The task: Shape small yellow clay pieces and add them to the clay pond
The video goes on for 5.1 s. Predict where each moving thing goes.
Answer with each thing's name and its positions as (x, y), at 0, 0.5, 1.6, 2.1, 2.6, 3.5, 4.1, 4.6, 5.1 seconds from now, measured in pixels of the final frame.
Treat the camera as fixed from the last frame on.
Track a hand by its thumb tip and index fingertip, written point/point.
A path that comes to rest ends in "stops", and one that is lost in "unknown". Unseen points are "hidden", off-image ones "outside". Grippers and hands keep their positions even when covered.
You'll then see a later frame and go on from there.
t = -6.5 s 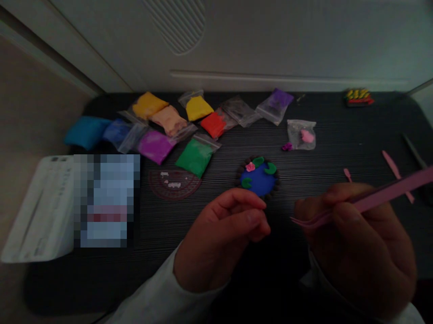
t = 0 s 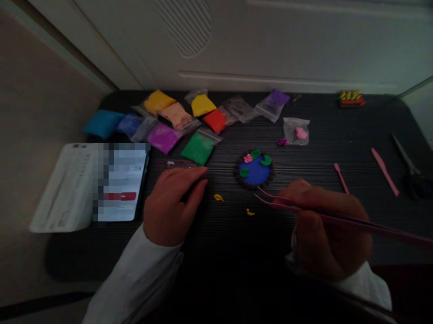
pink curved tweezers: (338, 221) (325, 231) (323, 222) (327, 221) (324, 220) (334, 216) (341, 210) (318, 205) (308, 199)
left hand: (205, 188)/(210, 169) (236, 194)/(245, 190) (231, 195)/(239, 190) (204, 186)/(206, 181) (204, 187)/(207, 180) (222, 198)/(225, 200) (210, 199)/(200, 193) (208, 197)/(201, 181) (204, 194)/(202, 187)
right hand: (299, 217)/(296, 202) (283, 228)/(280, 204) (282, 219)/(279, 197) (283, 217)/(279, 196) (281, 216)/(279, 197) (307, 211)/(287, 203) (315, 206)/(296, 198) (304, 205)/(299, 192) (292, 213)/(299, 183)

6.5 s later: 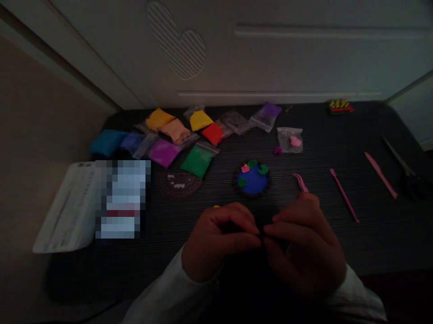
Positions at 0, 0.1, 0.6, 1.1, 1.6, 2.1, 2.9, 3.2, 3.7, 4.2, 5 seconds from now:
tiny dark clay piece: (261, 235) (261, 233) (261, 225) (256, 222) (254, 220) (254, 221) hidden hidden hidden hidden hidden
left hand: (261, 246)/(258, 238) (262, 243)/(259, 236) (260, 232)/(264, 230) (255, 224)/(256, 227) (253, 224)/(254, 225) (252, 221)/(253, 225) (254, 226)/(256, 224) (250, 222)/(251, 220) (244, 217)/(248, 215) (216, 213)/(216, 211) (209, 212)/(208, 207)
right hand: (270, 235)/(268, 233) (270, 234)/(268, 232) (266, 227)/(262, 226) (263, 226)/(258, 222) (261, 225)/(255, 221) (262, 224)/(257, 223) (277, 225)/(273, 220) (275, 222)/(273, 216) (277, 220)/(274, 214) (250, 214)/(246, 209) (265, 215)/(263, 203)

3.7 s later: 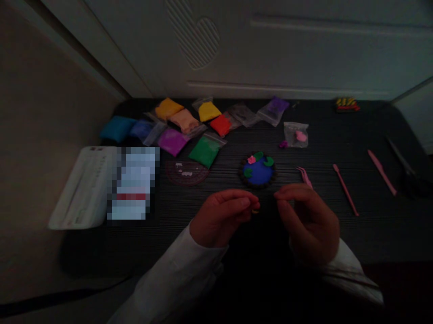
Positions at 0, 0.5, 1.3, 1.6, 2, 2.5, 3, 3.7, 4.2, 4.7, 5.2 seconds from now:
pink curved tweezers: (310, 186) (310, 186) (310, 186) (310, 186) (310, 186) (311, 188) (313, 190) (374, 197) (335, 209) (322, 229) (322, 230)
tiny dark clay piece: hidden hidden hidden hidden (233, 194) hidden hidden hidden (257, 210) (255, 208) hidden
left hand: (252, 202)/(255, 200) (226, 197)/(225, 195) (218, 196)/(217, 191) (225, 200)/(219, 199) (221, 195)/(226, 192) (212, 196)/(210, 200) (225, 196)/(227, 204) (254, 201)/(259, 209) (250, 196)/(253, 212) (250, 195)/(252, 214) (252, 199)/(253, 210)
right hand: (281, 207)/(279, 200) (256, 201)/(252, 197) (270, 202)/(269, 191) (269, 200)/(268, 197) (241, 197)/(237, 194) (272, 187)/(269, 181) (308, 193)/(310, 179) (344, 201)/(361, 180) (303, 205)/(290, 195) (280, 223)/(287, 204) (282, 223)/(285, 204)

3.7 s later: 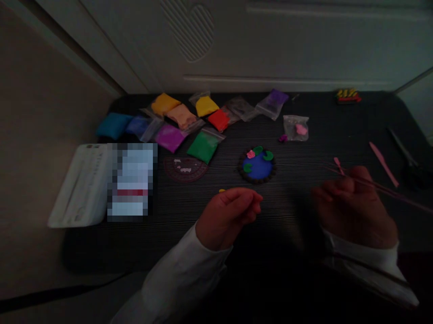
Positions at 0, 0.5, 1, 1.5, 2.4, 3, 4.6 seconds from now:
pink curved tweezers: (375, 188) (328, 196) (313, 214) (312, 215) (311, 220) (311, 223) (302, 220)
left hand: (253, 195)/(258, 203) (249, 190)/(253, 206) (249, 189)/(252, 208) (251, 193)/(252, 204) (250, 192)/(254, 210) (251, 193)/(255, 210) (253, 207)/(251, 203)
right hand: (345, 193)/(362, 171) (303, 197)/(290, 187) (280, 216)/(286, 196) (281, 216)/(284, 196) (277, 222)/(281, 204) (278, 224)/(279, 205) (274, 218)/(271, 215)

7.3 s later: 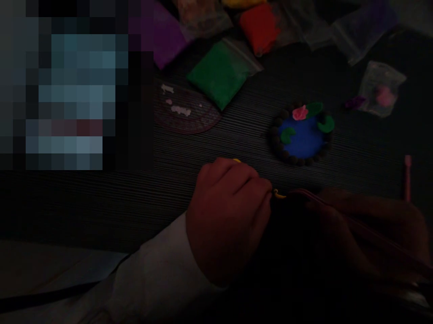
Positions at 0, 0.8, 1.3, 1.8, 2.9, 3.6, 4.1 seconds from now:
pink curved tweezers: (359, 231) (394, 244) (393, 245) (400, 246) hidden hidden hidden
left hand: (269, 195)/(269, 191) (278, 194)/(276, 189) (275, 194)/(276, 190) (265, 188)/(274, 192) (303, 194)/(291, 201) (305, 196)/(300, 200) (300, 195)/(300, 203)
right hand: (315, 212)/(318, 209) (318, 224)/(345, 212) (319, 222)/(346, 208) (316, 217)/(337, 208) unknown

